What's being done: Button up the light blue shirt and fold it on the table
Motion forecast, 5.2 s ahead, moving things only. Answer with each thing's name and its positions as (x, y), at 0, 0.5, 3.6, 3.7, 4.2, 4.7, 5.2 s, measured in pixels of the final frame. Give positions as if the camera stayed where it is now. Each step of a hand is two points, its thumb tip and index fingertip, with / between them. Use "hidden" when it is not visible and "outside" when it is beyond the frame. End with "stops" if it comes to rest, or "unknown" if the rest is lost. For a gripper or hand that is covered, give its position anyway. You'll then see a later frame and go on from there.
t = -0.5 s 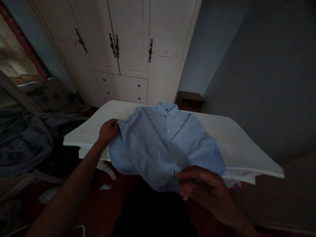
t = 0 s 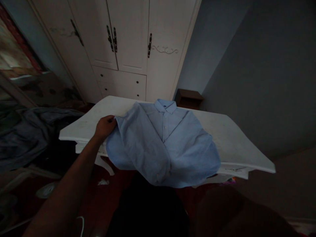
left hand: (117, 119)/(119, 120) (118, 120)/(119, 120) (116, 117)/(116, 123) (116, 117)/(115, 123) (125, 125)/(129, 118) (140, 156)/(140, 133) (155, 144)/(151, 131)

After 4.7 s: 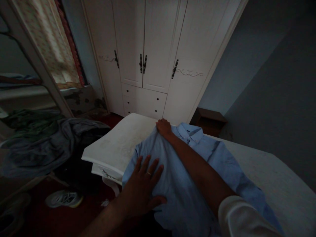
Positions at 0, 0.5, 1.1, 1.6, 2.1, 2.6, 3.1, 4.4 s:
light blue shirt: (187, 171) (184, 176) (190, 177) (191, 179) (193, 181) (192, 183) (187, 178) (189, 176)
left hand: (163, 202)/(164, 168) (184, 189)/(177, 166) (185, 190)/(182, 167) (189, 213)/(179, 182) (193, 218)/(183, 182) (158, 182)/(149, 168) (139, 148)/(140, 140) (141, 147)/(139, 147)
right hand: (157, 123)/(159, 123) (157, 125)/(157, 125) (177, 171)/(171, 157) (177, 171)/(172, 158) (195, 219)/(185, 190) (199, 220)/(187, 190) (195, 204)/(184, 190) (197, 202)/(187, 190)

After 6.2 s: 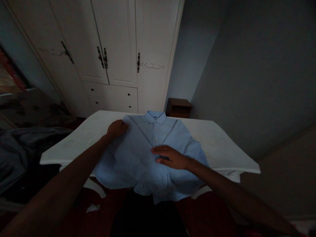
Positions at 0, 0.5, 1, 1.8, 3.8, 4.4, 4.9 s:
left hand: (128, 125)/(125, 126) (128, 119)/(121, 121) (129, 115)/(125, 118) unknown
right hand: (158, 162)/(151, 154) (181, 121)/(182, 123) (175, 119)/(178, 121) (176, 118)/(177, 117) (164, 211)/(164, 202) unknown

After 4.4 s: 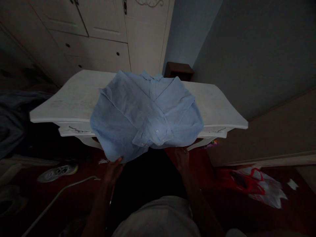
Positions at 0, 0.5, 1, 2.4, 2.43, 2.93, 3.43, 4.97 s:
light blue shirt: (150, 113) (148, 117) (147, 118) (151, 133) (151, 133) (150, 124) (152, 120) (150, 117)
left hand: (122, 155)/(120, 149) (119, 166)/(118, 159) (126, 163)/(124, 152) (105, 190)/(105, 189) (105, 190)/(105, 189) (126, 171)/(121, 166) (124, 174)/(116, 158) (115, 164)/(137, 165)

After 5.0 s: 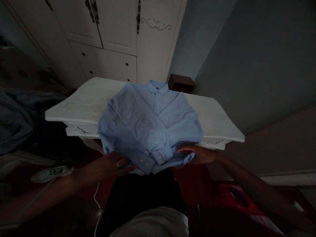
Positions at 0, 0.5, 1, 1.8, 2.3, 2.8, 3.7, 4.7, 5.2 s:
light blue shirt: (152, 124) (152, 125) (153, 127) (153, 127) (154, 128) (154, 129) (156, 103) (152, 112) (152, 110)
left hand: (115, 166)/(136, 169) (120, 159)/(135, 159) (119, 164)/(134, 160) (122, 156)/(131, 154) (123, 153)/(128, 155) unknown
right hand: (192, 164)/(177, 154) (181, 157)/(169, 150) (181, 156)/(181, 157) (179, 157)/(171, 156) unknown

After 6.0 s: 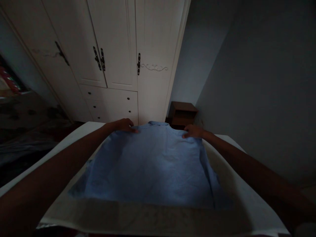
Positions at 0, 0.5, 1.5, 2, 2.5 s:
light blue shirt: (154, 165) (154, 167) (155, 157) (151, 155) (149, 157)
left hand: (138, 133)/(132, 131) (146, 132)/(143, 126) (138, 117)/(137, 118) (112, 136)/(108, 139) (92, 180)/(86, 172)
right hand: (183, 137)/(184, 135) (172, 136)/(173, 131) (176, 125)/(176, 125) (193, 144)/(195, 137) (212, 178)/(215, 167)

